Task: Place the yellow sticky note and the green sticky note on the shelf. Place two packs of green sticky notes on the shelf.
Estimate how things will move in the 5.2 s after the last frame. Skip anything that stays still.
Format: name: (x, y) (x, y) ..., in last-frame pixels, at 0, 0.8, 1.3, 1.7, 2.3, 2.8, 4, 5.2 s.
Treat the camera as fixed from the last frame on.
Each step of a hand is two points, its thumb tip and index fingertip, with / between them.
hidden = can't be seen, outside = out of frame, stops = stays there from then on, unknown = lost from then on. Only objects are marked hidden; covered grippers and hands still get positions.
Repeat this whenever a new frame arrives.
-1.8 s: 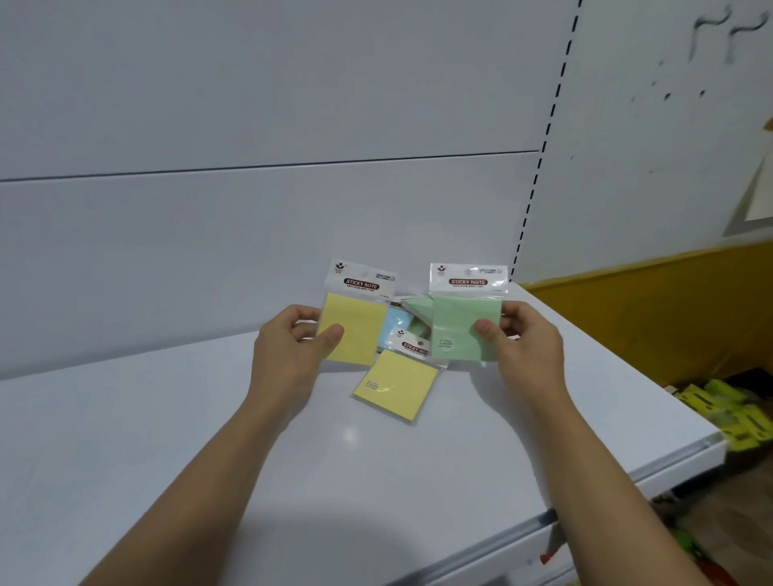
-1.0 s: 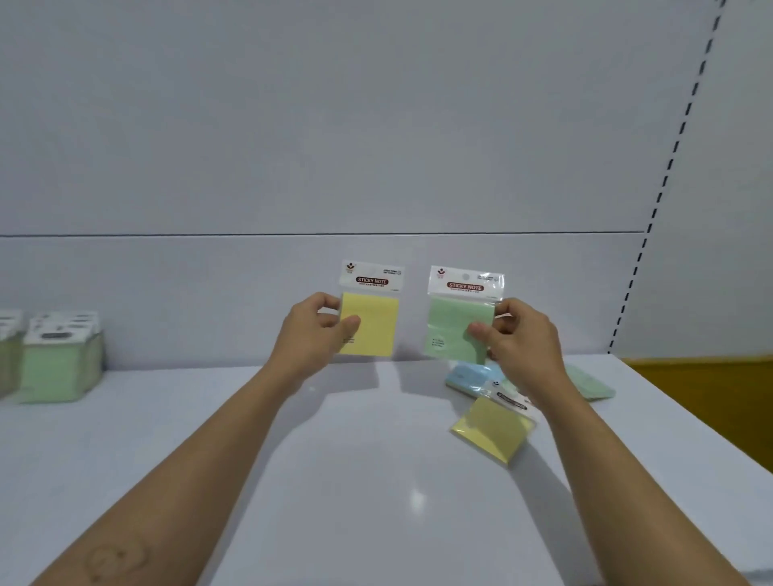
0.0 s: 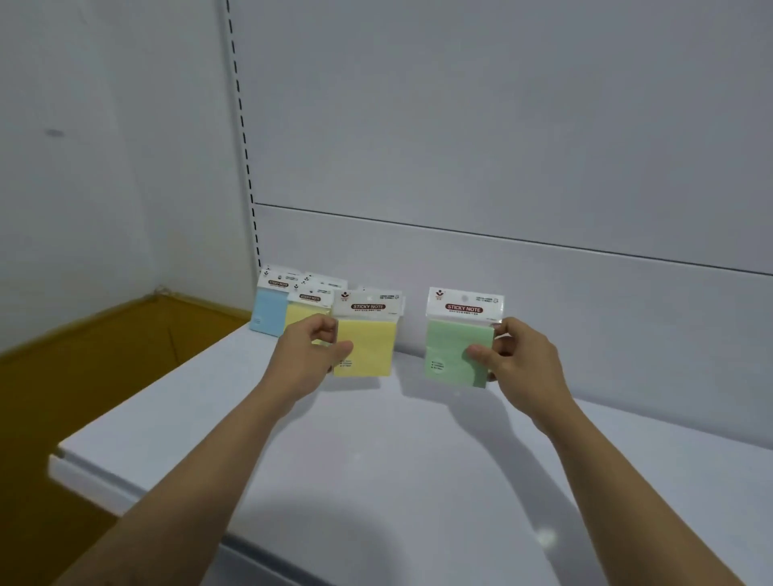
yellow sticky note pack: (366, 335) (309, 329) (313, 329) (315, 328) (308, 324) stops
green sticky note pack: (460, 338) (368, 344) stops
left hand: (351, 345)/(343, 335) (289, 328)/(285, 321) (293, 324)/(286, 318) (292, 323)/(285, 319) (324, 337)/(317, 315) (498, 390)/(500, 338) outside outside
right hand: (470, 351)/(483, 346) (375, 352)/(383, 353) (373, 343)/(388, 342) (368, 342)/(388, 339) (397, 357)/(436, 318) (554, 405)/(599, 361) outside outside

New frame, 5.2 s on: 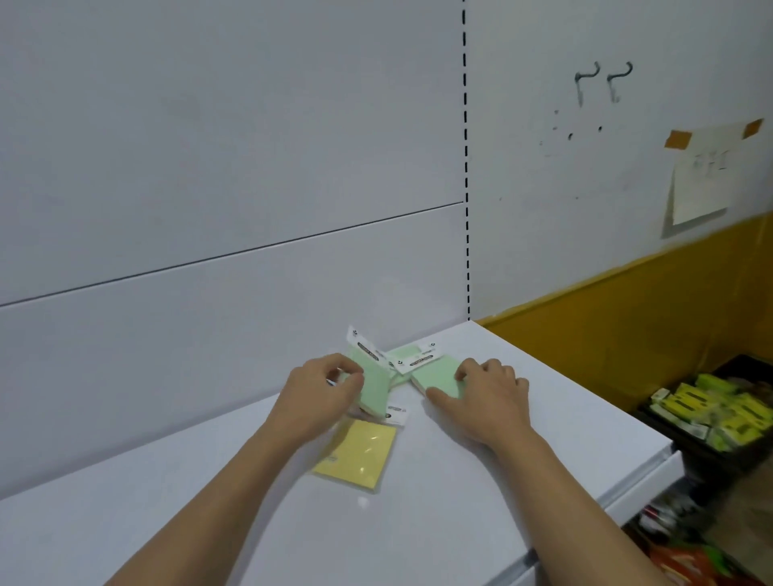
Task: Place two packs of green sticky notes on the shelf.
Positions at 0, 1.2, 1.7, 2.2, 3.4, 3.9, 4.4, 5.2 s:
green sticky note pack: (370, 376) (339, 394) (325, 388) (105, 415) outside outside outside hidden
green sticky note pack: (436, 373) (435, 387) (432, 373) (245, 369) outside outside outside outside
left hand: (358, 377)/(364, 378) (332, 414)/(326, 410) (311, 415)/(307, 410) (83, 456)/(75, 447) outside outside outside outside
right hand: (431, 389)/(459, 376) (446, 397)/(456, 392) (445, 389)/(463, 397) (264, 384)/(288, 386) outside outside outside outside

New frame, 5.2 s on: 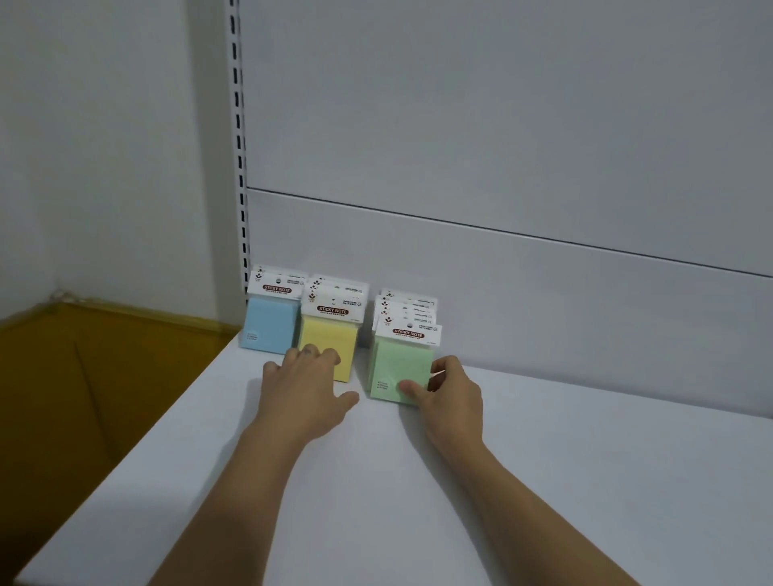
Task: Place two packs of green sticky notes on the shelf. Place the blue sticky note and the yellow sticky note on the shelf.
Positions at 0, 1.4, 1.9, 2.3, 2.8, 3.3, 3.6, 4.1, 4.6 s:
blue sticky note pack: outside outside outside outside outside outside outside (768, 407) (597, 376)
yellow sticky note pack: outside outside outside outside outside outside outside outside (676, 381)
left hand: (360, 385)/(339, 351) (641, 413)/(598, 359) outside outside outside outside outside (749, 412)/(745, 402) (579, 393)/(579, 380)
right hand: (403, 382)/(426, 378) (665, 426)/(686, 378) outside outside outside outside outside outside (680, 405)/(682, 389)

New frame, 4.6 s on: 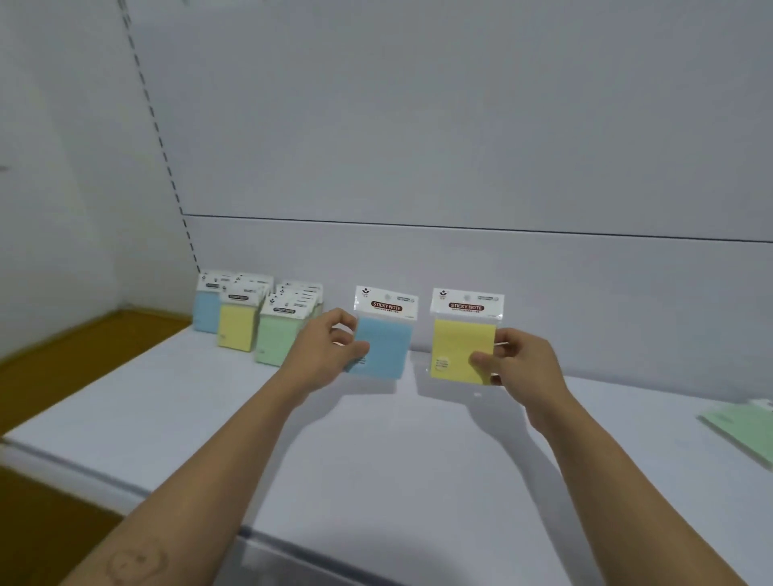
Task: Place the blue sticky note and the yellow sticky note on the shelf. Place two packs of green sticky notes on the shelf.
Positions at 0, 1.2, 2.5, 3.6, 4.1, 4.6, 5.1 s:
blue sticky note pack: (383, 333) (195, 311) (203, 307) stops
yellow sticky note pack: (465, 337) (220, 323) (231, 323) stops
left hand: (365, 347)/(356, 335) (178, 317)/(175, 309) (195, 310)/(190, 289) (528, 398)/(535, 352) (733, 464)/(717, 405) (721, 446)/(708, 389) outside/(754, 404)
right hand: (472, 360)/(475, 346) (221, 336)/(225, 330) (227, 330)/(247, 299) (636, 452)/(713, 421) outside outside outside

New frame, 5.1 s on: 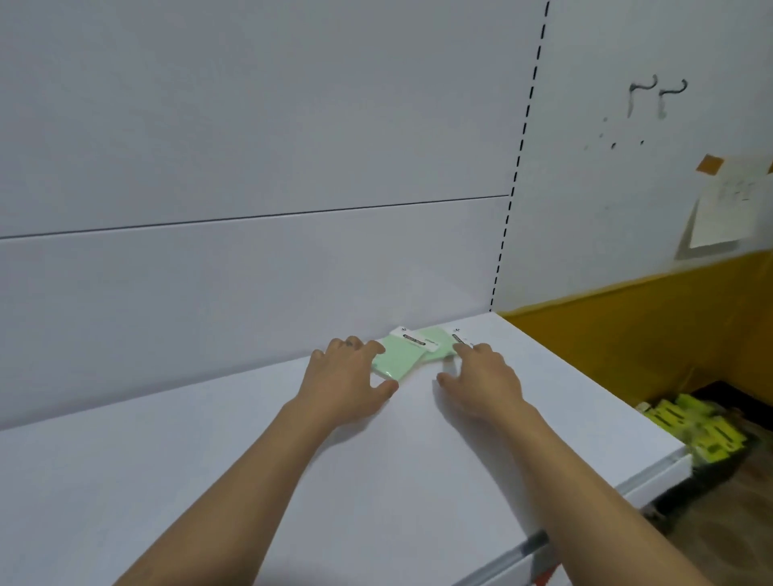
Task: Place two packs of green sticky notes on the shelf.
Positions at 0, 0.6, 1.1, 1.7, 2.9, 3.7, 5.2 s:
green sticky note pack: (400, 354) (384, 363) (353, 371) (352, 368) (247, 339) hidden outside
green sticky note pack: (442, 343) (437, 342) (432, 366) (443, 366) (372, 299) outside outside
left hand: (395, 376)/(381, 341) (394, 384)/(375, 363) (375, 383)/(329, 358) (386, 395)/(332, 369) (238, 365)/(220, 353) unknown
right hand: (440, 371)/(457, 344) (432, 353)/(446, 340) (429, 374)/(434, 340) (426, 384)/(459, 350) (382, 317)/(397, 305) outside outside

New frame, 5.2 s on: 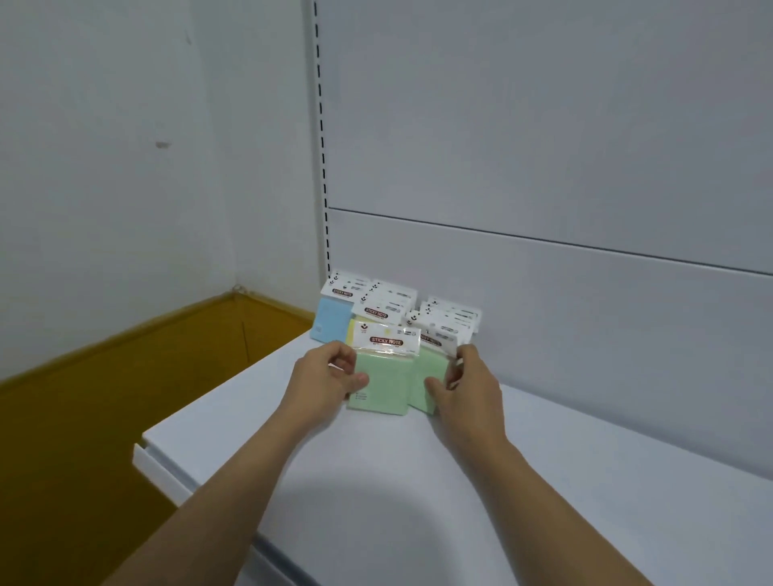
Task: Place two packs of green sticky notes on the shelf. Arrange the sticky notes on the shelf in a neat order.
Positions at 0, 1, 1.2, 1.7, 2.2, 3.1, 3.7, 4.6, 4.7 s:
green sticky note pack: (383, 370) (416, 372) stops
left hand: (363, 381)/(356, 370) (401, 369)/(395, 364) (403, 376)/(402, 363) (403, 376)/(400, 366) (404, 356)/(401, 317) (295, 326)/(295, 297) (324, 334)/(336, 303) (324, 328)/(331, 300) (320, 320)/(323, 296)
right hand: (431, 385)/(447, 371) (415, 394)/(427, 366) (417, 394)/(429, 373) (416, 392)/(432, 375) (428, 373)/(482, 320) (293, 341)/(320, 309) (307, 358)/(325, 327) (285, 342)/(324, 319) (290, 345)/(332, 328)

